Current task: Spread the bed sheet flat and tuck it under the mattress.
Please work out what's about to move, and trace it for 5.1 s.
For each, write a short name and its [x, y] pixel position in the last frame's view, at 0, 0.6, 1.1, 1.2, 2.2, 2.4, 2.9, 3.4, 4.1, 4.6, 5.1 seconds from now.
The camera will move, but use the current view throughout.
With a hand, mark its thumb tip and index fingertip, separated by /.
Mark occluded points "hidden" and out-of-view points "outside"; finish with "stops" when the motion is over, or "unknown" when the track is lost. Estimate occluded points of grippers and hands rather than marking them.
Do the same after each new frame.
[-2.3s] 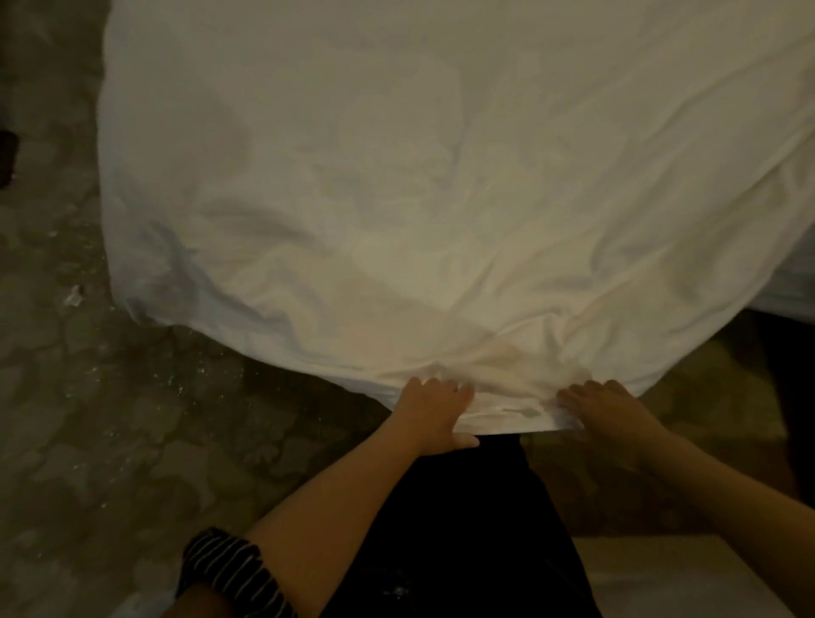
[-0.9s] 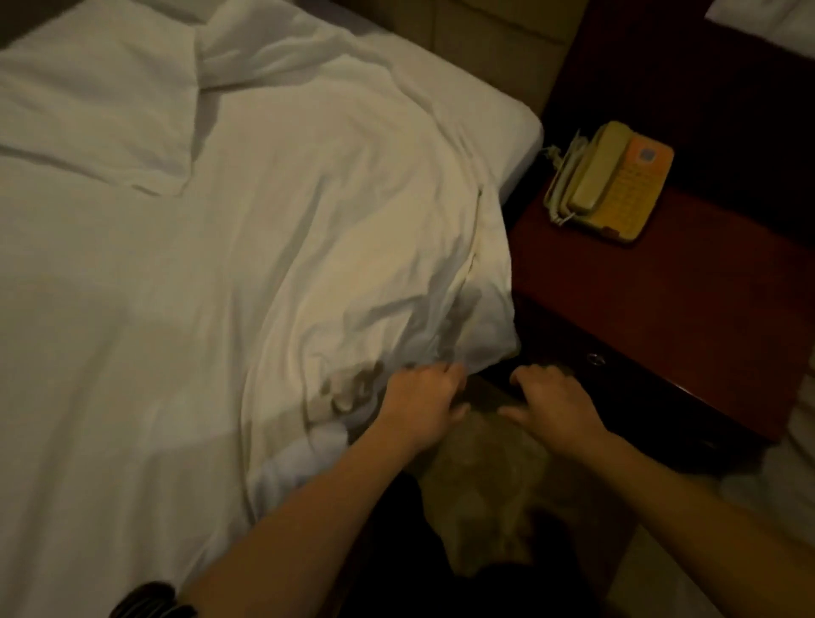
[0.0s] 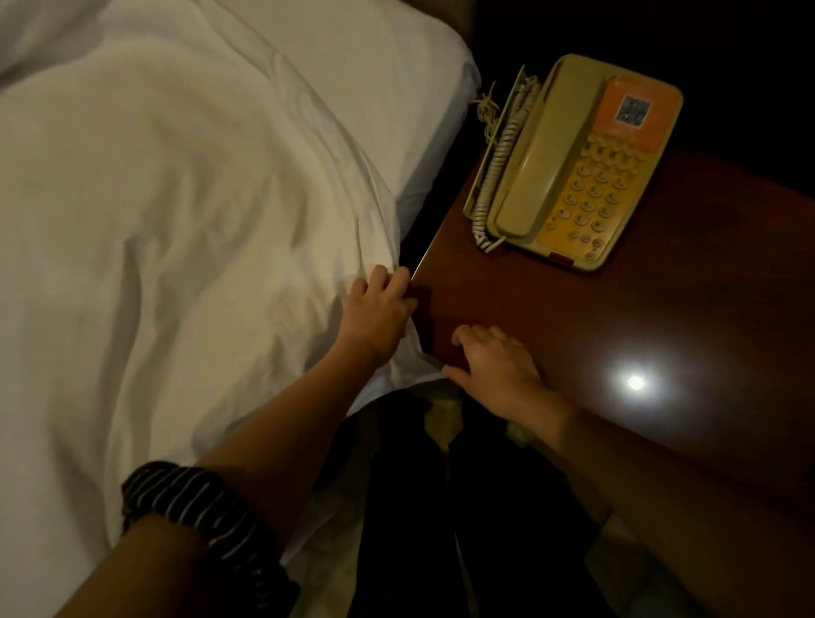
white bed sheet: [166, 293] [144, 274] [178, 250] [183, 246] [346, 265] [345, 256] [344, 264] [303, 280] [161, 332] [161, 332] [193, 297]
left hand: [409, 317]/[415, 288] [436, 320]/[430, 315] [547, 252]/[539, 256] [605, 248]/[590, 263] [650, 239]/[646, 221] [648, 234]/[640, 219] [635, 213]/[625, 202] [607, 264]/[602, 243] [175, 279]/[173, 262] [150, 122]/[141, 70] [156, 59]/[155, 42]
right hand: [439, 357]/[451, 331] [431, 353]/[443, 347] [582, 325]/[576, 324] [635, 340]/[632, 336] [689, 381]/[689, 381] [737, 368]/[724, 389] [746, 338]/[737, 348] [654, 309]/[654, 298] [289, 250]/[306, 241] [248, 125]/[256, 120] [185, 18]/[205, 37]

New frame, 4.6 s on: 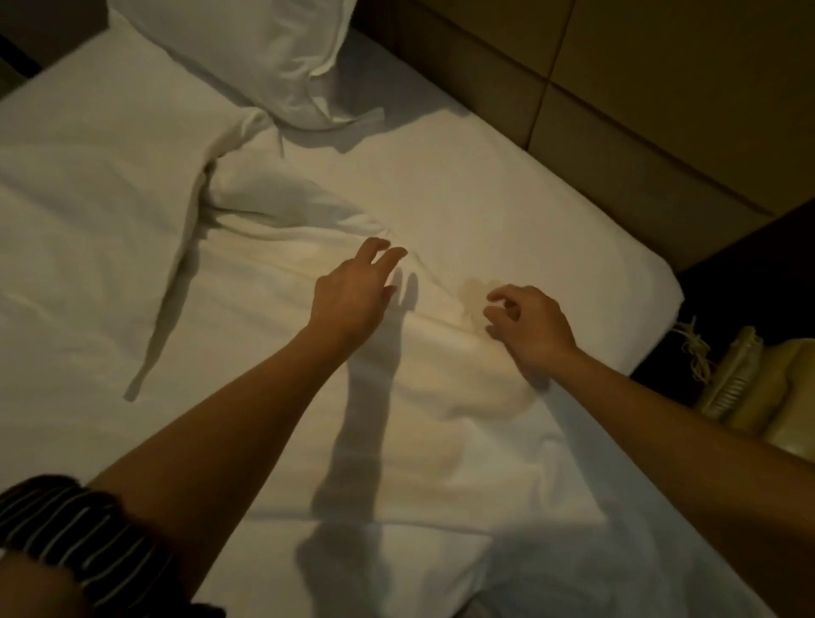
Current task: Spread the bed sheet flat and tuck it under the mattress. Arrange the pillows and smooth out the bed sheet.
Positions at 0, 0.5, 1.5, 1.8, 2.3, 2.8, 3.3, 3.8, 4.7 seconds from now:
white bed sheet: [280, 420] [296, 398] [277, 440] stops
left hand: [399, 286]/[409, 242] [416, 231]/[420, 218] [338, 311]/[337, 287] [272, 355]/[266, 317] outside/[14, 587] unknown
right hand: [482, 309]/[483, 301] [472, 219]/[480, 235] [418, 309]/[425, 297] [319, 355]/[325, 327] outside/[94, 571] outside unknown

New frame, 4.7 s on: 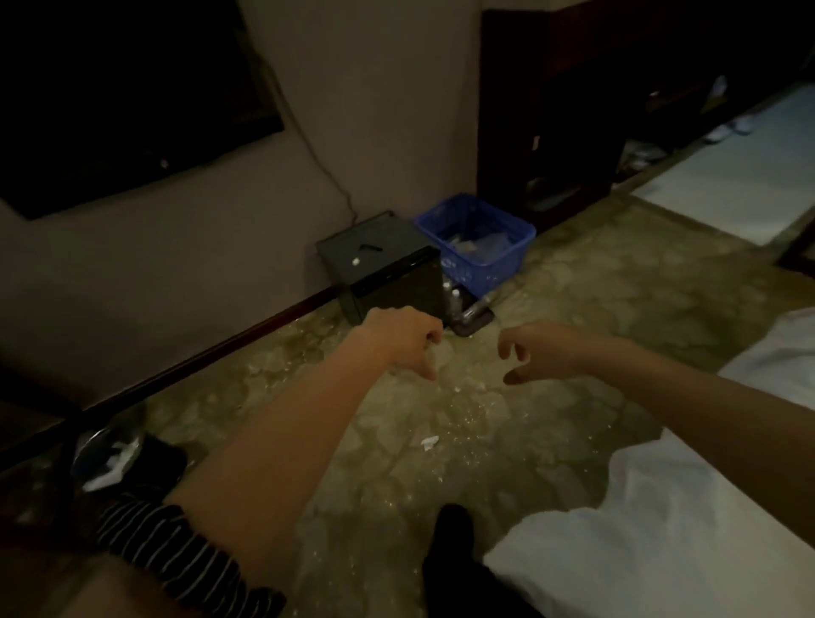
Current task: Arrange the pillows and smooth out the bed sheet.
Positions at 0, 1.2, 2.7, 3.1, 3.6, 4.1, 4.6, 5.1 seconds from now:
left hand: [440, 374]/[440, 339] [707, 105]/[726, 100] outside outside outside unknown
right hand: [498, 378]/[496, 355] [731, 111]/[748, 108] outside outside outside unknown

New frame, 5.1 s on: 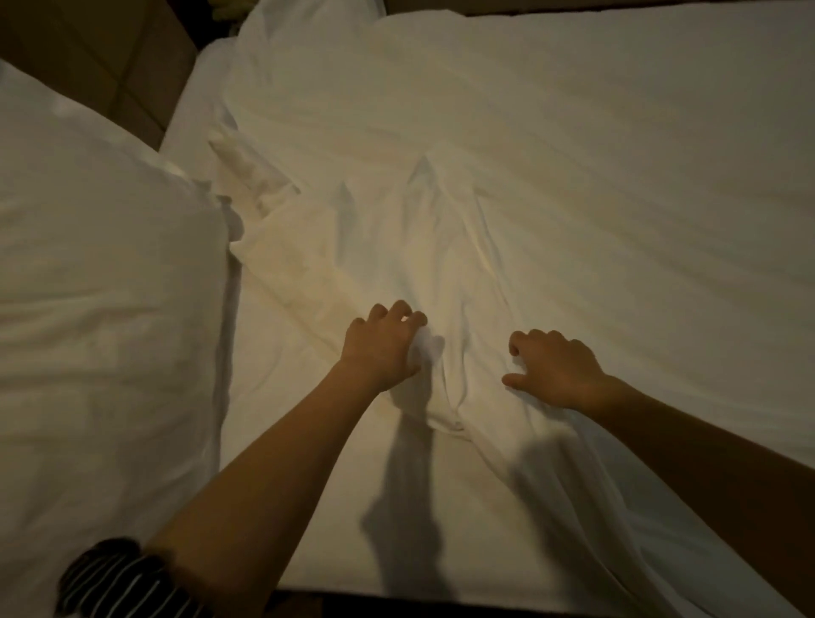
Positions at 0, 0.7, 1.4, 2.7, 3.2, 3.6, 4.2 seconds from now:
white bed sheet: [560, 229] [545, 264] [549, 306] [535, 374] [531, 403] [519, 418] [474, 395]
left hand: [423, 352]/[424, 309] [403, 372]/[414, 322] [345, 498]/[354, 467] outside outside outside outside
right hand: [499, 366]/[514, 342] [445, 382]/[468, 392] [377, 528]/[387, 513] outside outside outside outside

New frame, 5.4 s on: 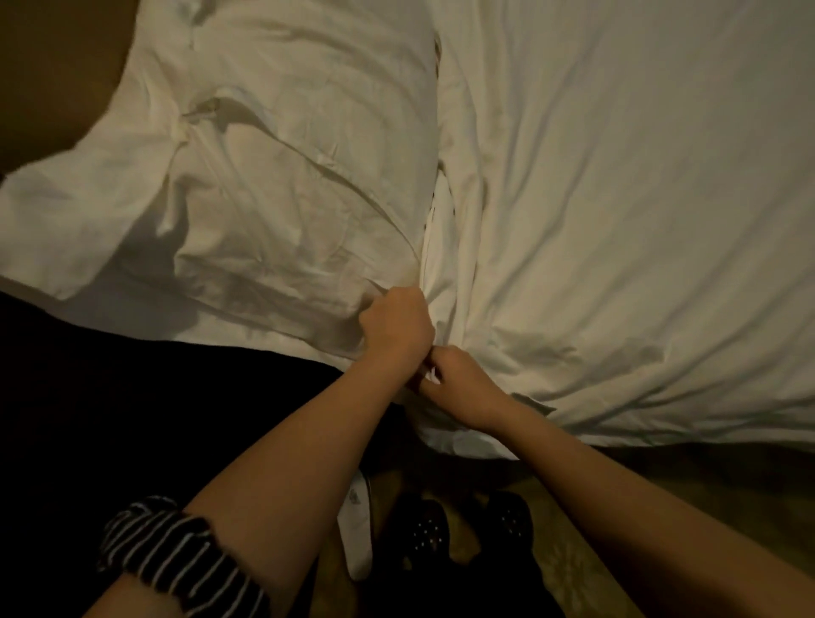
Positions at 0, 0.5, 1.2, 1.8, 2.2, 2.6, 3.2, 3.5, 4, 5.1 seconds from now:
white bed sheet: [618, 217] [611, 199] [610, 189] [574, 189] [591, 208] [591, 208] [591, 208] [579, 215] [547, 235] [558, 252]
left hand: [415, 301]/[405, 304] [429, 244]/[417, 246] [430, 256]/[415, 273] [354, 298]/[324, 285] [370, 312]/[348, 276] [440, 405]/[444, 387] [492, 351]/[493, 313] [525, 309]/[517, 268] [521, 237]/[505, 206] [533, 341]/[525, 283]
right hand: [409, 372]/[418, 380] [442, 212]/[450, 237] [427, 183]/[426, 209] [334, 183]/[339, 200] [406, 258]/[407, 290] [507, 345]/[522, 363] [556, 341]/[559, 317] [550, 288]/[562, 257] [575, 231]/[588, 207] [553, 322]/[561, 277]

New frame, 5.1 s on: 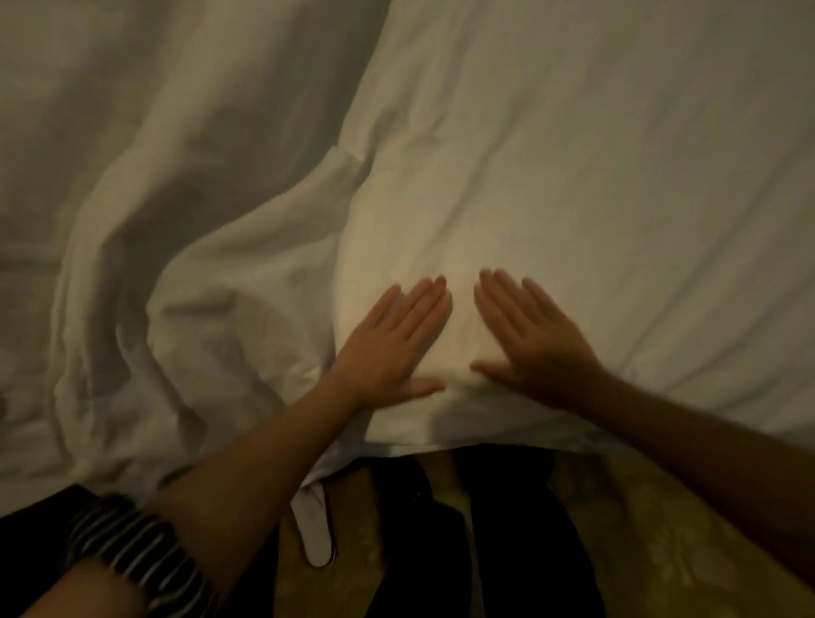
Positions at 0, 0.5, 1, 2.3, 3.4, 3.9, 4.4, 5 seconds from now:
white bed sheet: [509, 217] [505, 216] [572, 166] [626, 188] [650, 206] [688, 219] [731, 180] [600, 219]
left hand: [445, 377]/[437, 295] [498, 366]/[478, 276] [583, 284]/[549, 208] [794, 386]/[750, 359] outside outside outside [712, 175]/[698, 128]
right hand: [471, 351]/[485, 285] [509, 359]/[523, 281] [573, 270]/[590, 214] [802, 365]/outside outside outside outside outside

